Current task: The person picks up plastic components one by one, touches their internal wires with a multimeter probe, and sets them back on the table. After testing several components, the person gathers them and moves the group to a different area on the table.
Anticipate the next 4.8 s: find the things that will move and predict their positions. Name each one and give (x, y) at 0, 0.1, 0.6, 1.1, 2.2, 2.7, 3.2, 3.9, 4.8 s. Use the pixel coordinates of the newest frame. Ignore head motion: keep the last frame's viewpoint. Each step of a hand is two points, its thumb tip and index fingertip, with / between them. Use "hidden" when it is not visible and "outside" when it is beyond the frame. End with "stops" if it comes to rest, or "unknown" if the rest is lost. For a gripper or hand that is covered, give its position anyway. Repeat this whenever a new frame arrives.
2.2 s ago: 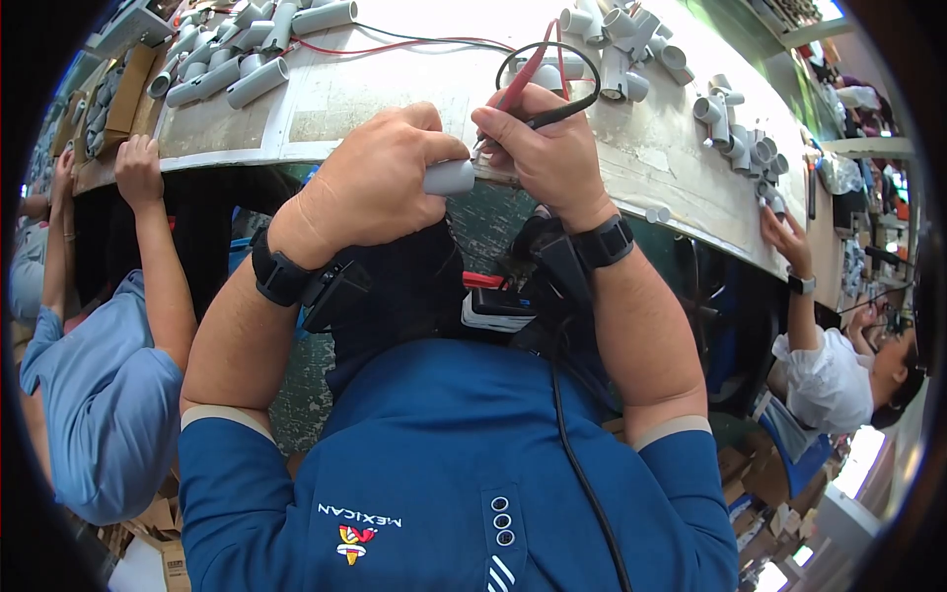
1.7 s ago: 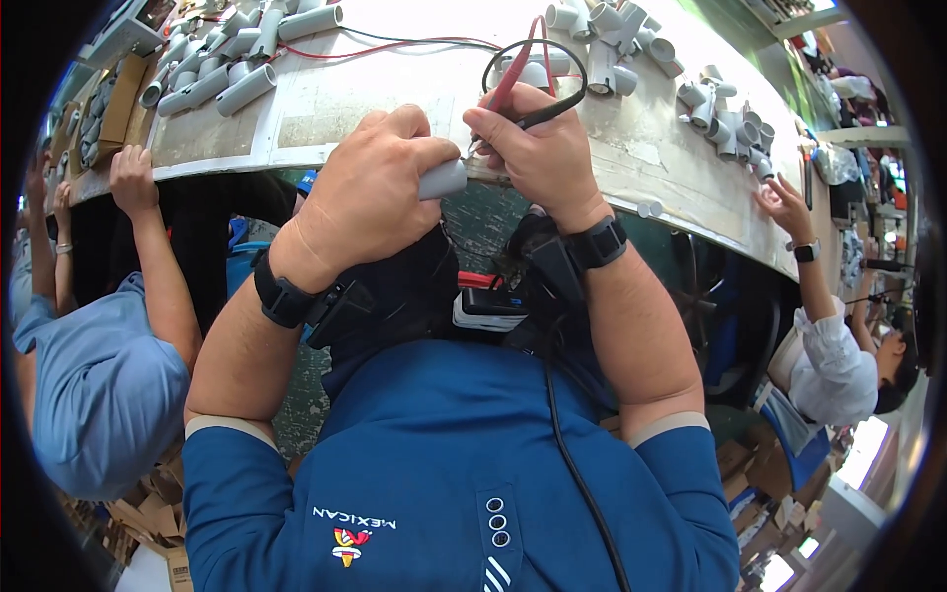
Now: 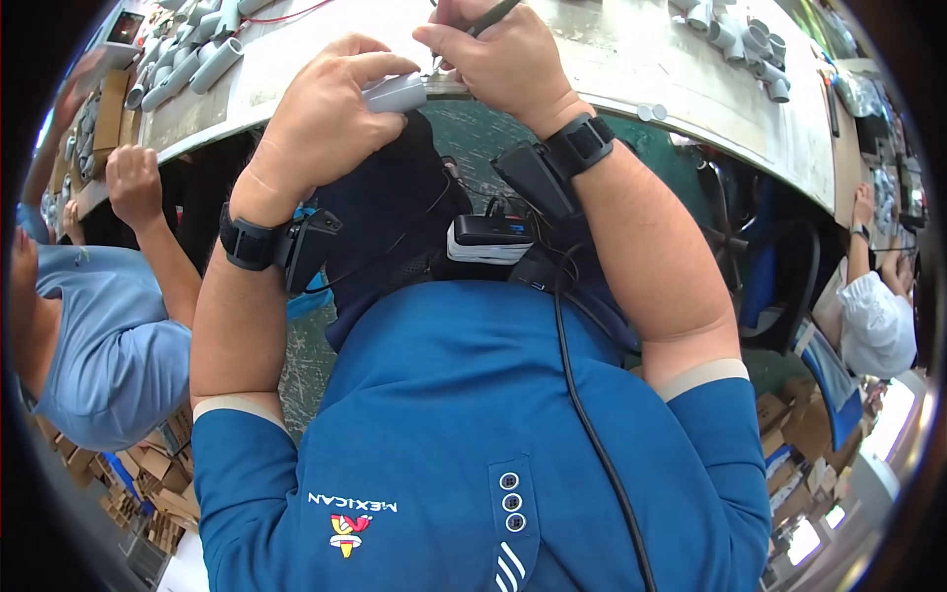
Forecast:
red and black multimeter probes: (473, 21) (477, 22) (460, 21) (547, 39) (526, 47) (477, 49) (474, 49) (471, 48) (454, 55)
gray plastic tube component: (391, 95) (392, 96) (384, 86) (274, 56) hidden hidden hidden hidden hidden
gray plastic tube component: outside outside outside outside (430, 151) (430, 151) (428, 151) (419, 152) (409, 146)
left hand: (390, 110)/(411, 68) (390, 113)/(410, 69) (383, 106)/(403, 62) (291, 69)/(291, 33) (405, 105)/(454, 117) (399, 104)/(448, 113) (393, 97)/(451, 112) (386, 96)/(447, 114) (379, 91)/(447, 112)
right hand: (421, 25)/(437, 25) (423, 25)/(438, 25) (414, 23)/(434, 20) (518, 44)/(515, 47) (483, 57)/(483, 58) (436, 68)/(444, 68) unknown

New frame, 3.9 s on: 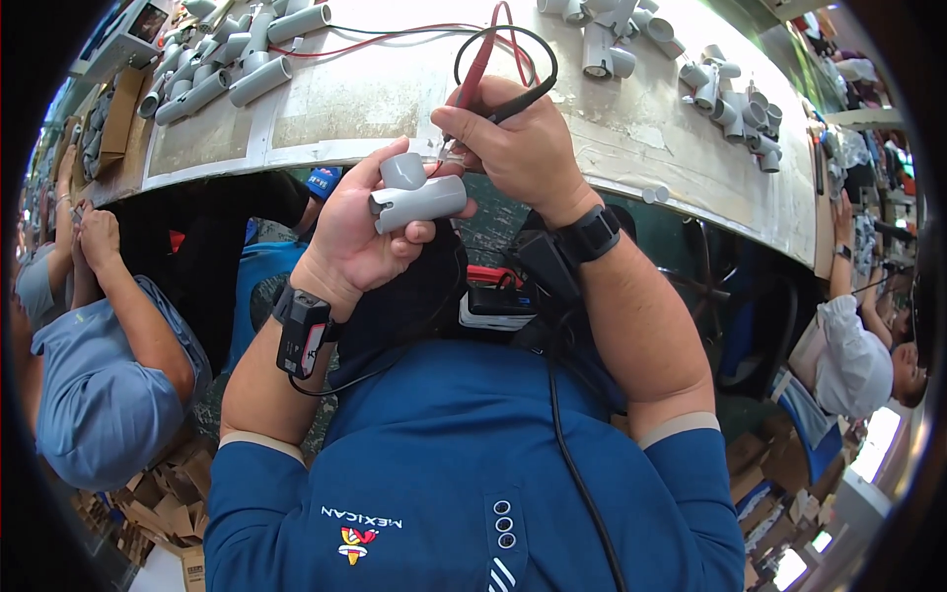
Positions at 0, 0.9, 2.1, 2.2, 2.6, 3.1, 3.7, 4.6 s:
red and black multimeter probes: (481, 99) (464, 105) (472, 108) (471, 110) (472, 108) (514, 104) (607, 135) (568, 104)
gray plastic tube component: (419, 200) (406, 194) (412, 192) (413, 191) (406, 194) (210, 125) hidden hidden
gray plastic tube component: (553, 4) (553, 4) (553, 4) (553, 4) (553, 4) (553, 4) outside (412, 152)
left hand: (393, 140)/(452, 164) (385, 135)/(451, 163) (390, 132)/(451, 164) (389, 129)/(454, 163) (386, 132)/(442, 164) (233, 111)/(198, 101) (554, 27)/outside (403, 198)/(438, 153)
right hand: (438, 117)/(448, 116) (422, 124)/(436, 123) (433, 127)/(443, 124) (431, 126)/(443, 123) (441, 119)/(446, 120) (477, 112)/(479, 113) (568, 138)/(567, 138) (526, 100)/(518, 102)

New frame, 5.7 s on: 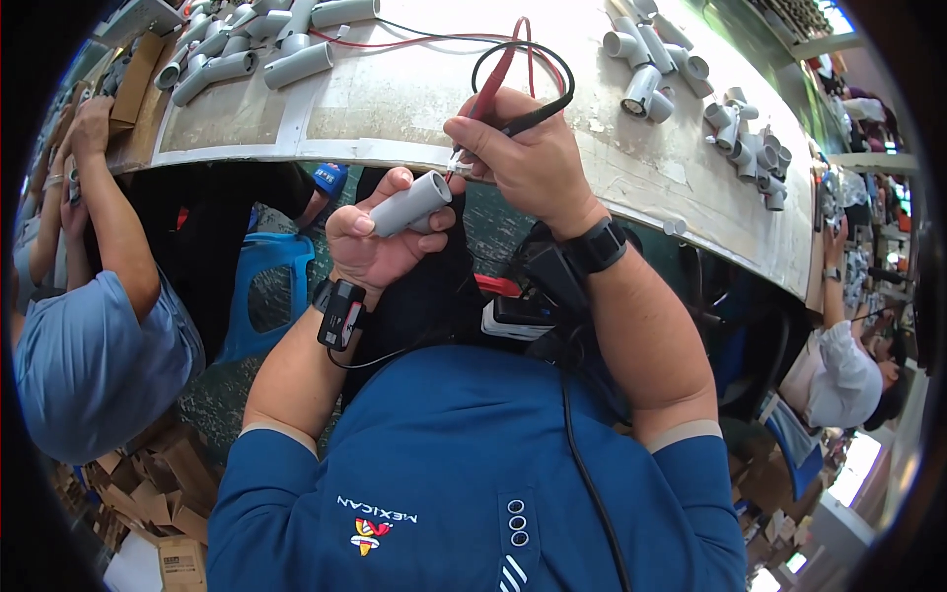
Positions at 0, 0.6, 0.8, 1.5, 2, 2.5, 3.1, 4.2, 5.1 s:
red and black multimeter probes: (494, 115) (491, 120) (490, 118) (491, 116) (496, 128) (490, 123) (533, 116) (566, 152) (569, 123)
gray plastic tube component: (410, 204) (408, 204) (406, 204) (404, 201) (411, 208) (408, 204) (377, 174) hidden hidden
gray plastic tube component: (621, 46) (621, 46) (621, 46) (621, 46) (621, 46) (621, 46) (621, 46) (600, 49) (451, 140)
left hand: (360, 230)/(403, 176) (359, 226)/(406, 173) (359, 225)/(405, 174) (355, 221)/(402, 172) (365, 227)/(411, 182) (363, 222)/(409, 177) (318, 198)/(375, 136) (600, 56)/(605, 30) (473, 154)/(443, 112)
right hand: (449, 127)/(458, 132) (450, 133)/(457, 131) (451, 134)/(457, 131) (448, 131)/(457, 127) (457, 140)/(464, 141) (455, 136)/(461, 136) (497, 127)/(502, 131) (542, 163)/(554, 162) (536, 113)/(530, 120)

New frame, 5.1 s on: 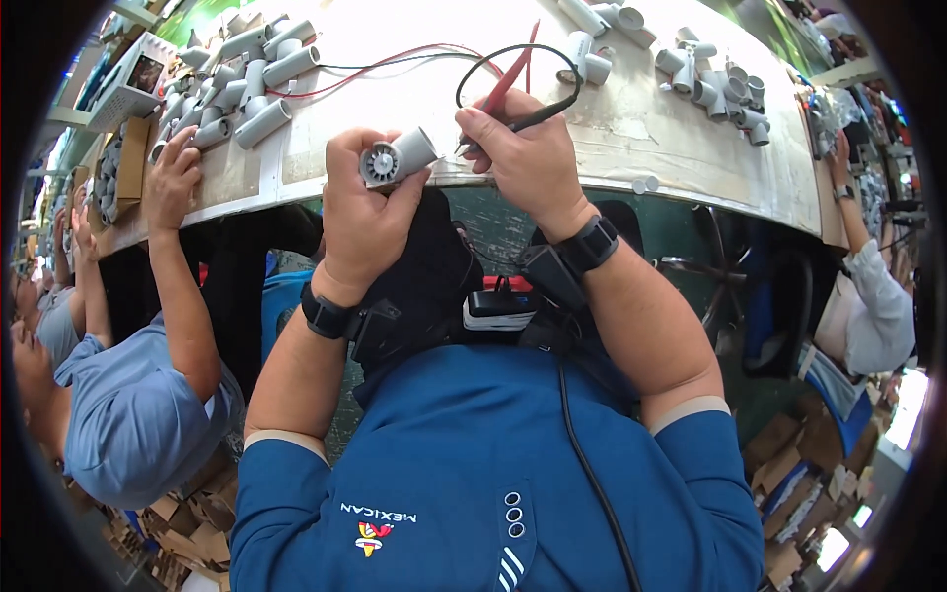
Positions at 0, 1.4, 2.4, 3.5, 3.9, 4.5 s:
red and black multimeter probes: (500, 112) (428, 90) (417, 92) (549, 108) (562, 143) (570, 143)
gray plastic tube component: (397, 158) (367, 159) (359, 159) (258, 131) stops
gray plastic tube component: (580, 59) (580, 59) (580, 59) (580, 59) (580, 59) (504, 26)
left hand: (419, 165)/(380, 136) (376, 158)/(351, 138) (378, 159)/(353, 138) (225, 142)/(212, 156) (479, 51)/(463, 26) (534, 64)/(506, 39)
right hand: (464, 112)/(465, 120) (410, 133)/(427, 130) (395, 127)/(413, 120) (518, 116)/(520, 119) (536, 146)/(542, 146) (539, 148)/(543, 148)

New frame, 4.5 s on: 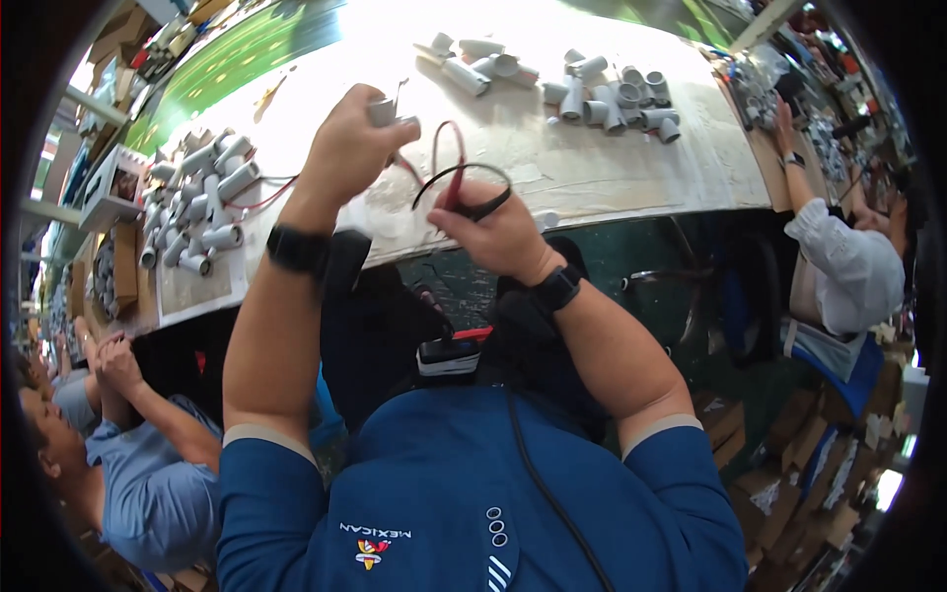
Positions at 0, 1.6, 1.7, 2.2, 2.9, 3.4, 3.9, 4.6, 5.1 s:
red and black multimeter probes: (459, 204) (367, 212) (363, 211) (380, 208) (378, 209) (376, 210) (429, 191) (487, 179) (480, 188)
gray plastic tube component: (385, 115) (352, 295) (347, 296) (359, 296) (358, 295) (357, 294) (159, 285) hidden hidden
left hand: (419, 140)/(396, 122) (378, 292)/(358, 262) (375, 291)/(355, 262) (386, 294)/(364, 260) unknown
right hand: (431, 217)/(437, 215) (342, 230)/(352, 223) (341, 229)/(351, 223) (354, 226)/(359, 225) unknown

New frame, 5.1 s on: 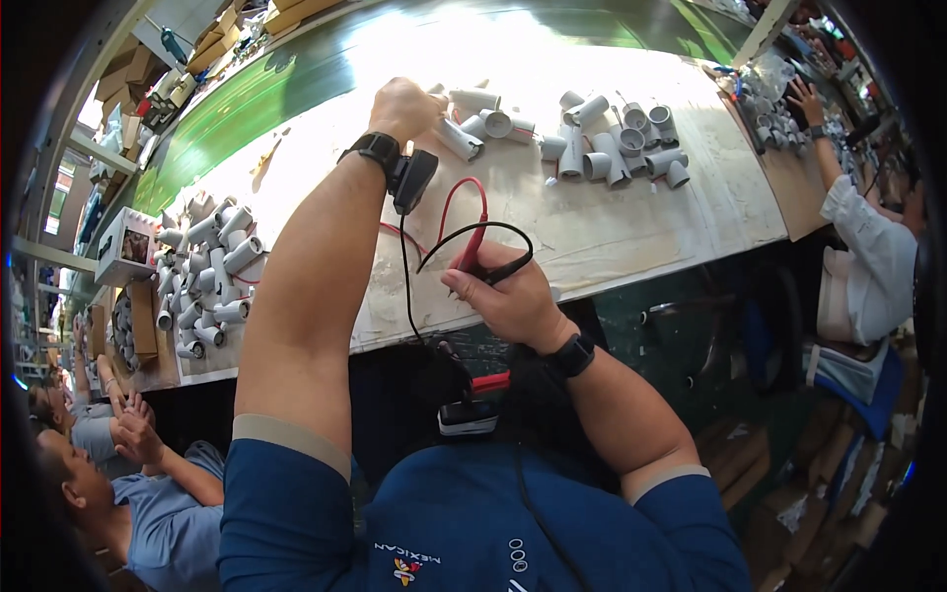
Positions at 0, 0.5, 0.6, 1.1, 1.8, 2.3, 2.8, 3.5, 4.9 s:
red and black multimeter probes: (476, 266) (436, 265) (413, 267) (397, 269) (391, 269) (375, 273) (367, 274) (421, 261) (491, 249)
gray plastic tube component: (434, 101) (346, 321) (348, 330) (355, 333) (357, 322) (352, 327) (347, 328) (335, 323) hidden
gray plastic tube component: (459, 139) (459, 139) (459, 139) (459, 139) (459, 139) (459, 139) (459, 139) (459, 139) (366, 272)
left hand: (444, 100)/(420, 101) (317, 310)/(348, 297) (317, 319)/(349, 307) (329, 322)/(357, 313) (327, 321)/(355, 309) (314, 321)/(344, 315) (309, 322)/(339, 312) (334, 322)/(345, 304) (328, 261)/(372, 251)
right hand: (447, 279)/(450, 275) (403, 275)/(406, 275) (383, 277)/(388, 278) (369, 287)/(384, 284) (365, 286)/(378, 282) (360, 290)/(374, 287) (354, 292)/(370, 288) (389, 270)/(395, 272) (456, 267)/(460, 265)

